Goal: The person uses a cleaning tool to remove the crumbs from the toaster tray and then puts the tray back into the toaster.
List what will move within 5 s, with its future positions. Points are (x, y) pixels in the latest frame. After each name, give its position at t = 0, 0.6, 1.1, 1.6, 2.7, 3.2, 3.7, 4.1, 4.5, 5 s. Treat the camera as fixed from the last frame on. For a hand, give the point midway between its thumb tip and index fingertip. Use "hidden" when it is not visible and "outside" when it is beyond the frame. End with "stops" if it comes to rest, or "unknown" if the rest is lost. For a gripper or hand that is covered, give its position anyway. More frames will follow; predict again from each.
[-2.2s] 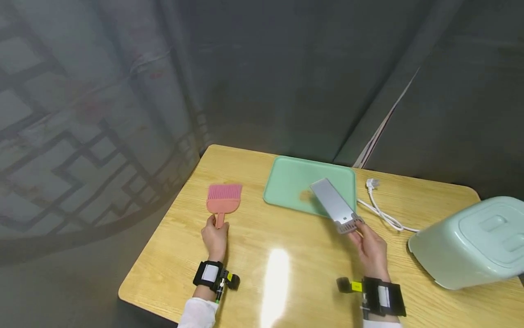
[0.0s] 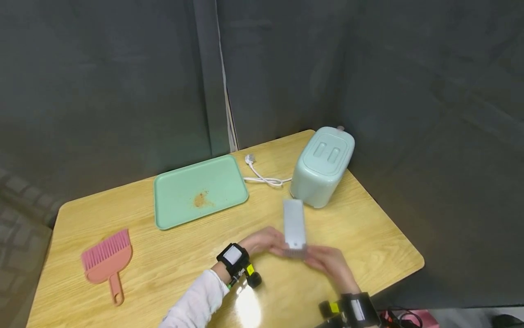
silver crumb tray: (295, 228) (297, 229) (295, 221) (298, 216) (304, 209) (305, 209) hidden hidden hidden hidden
left hand: (292, 250) (291, 247) (291, 230) (300, 185) (305, 183) (303, 183) (311, 197) (307, 195) stops
right hand: (312, 253) (307, 256) (302, 241) (305, 230) (312, 214) (313, 215) (323, 210) stops

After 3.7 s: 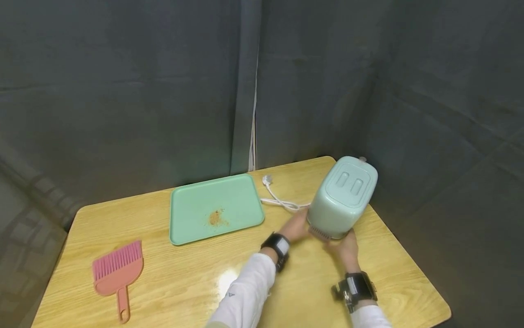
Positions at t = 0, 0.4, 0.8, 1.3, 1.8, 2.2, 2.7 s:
left hand: (329, 223) (324, 221) (324, 219) (324, 220) (322, 221) (320, 222) (317, 222)

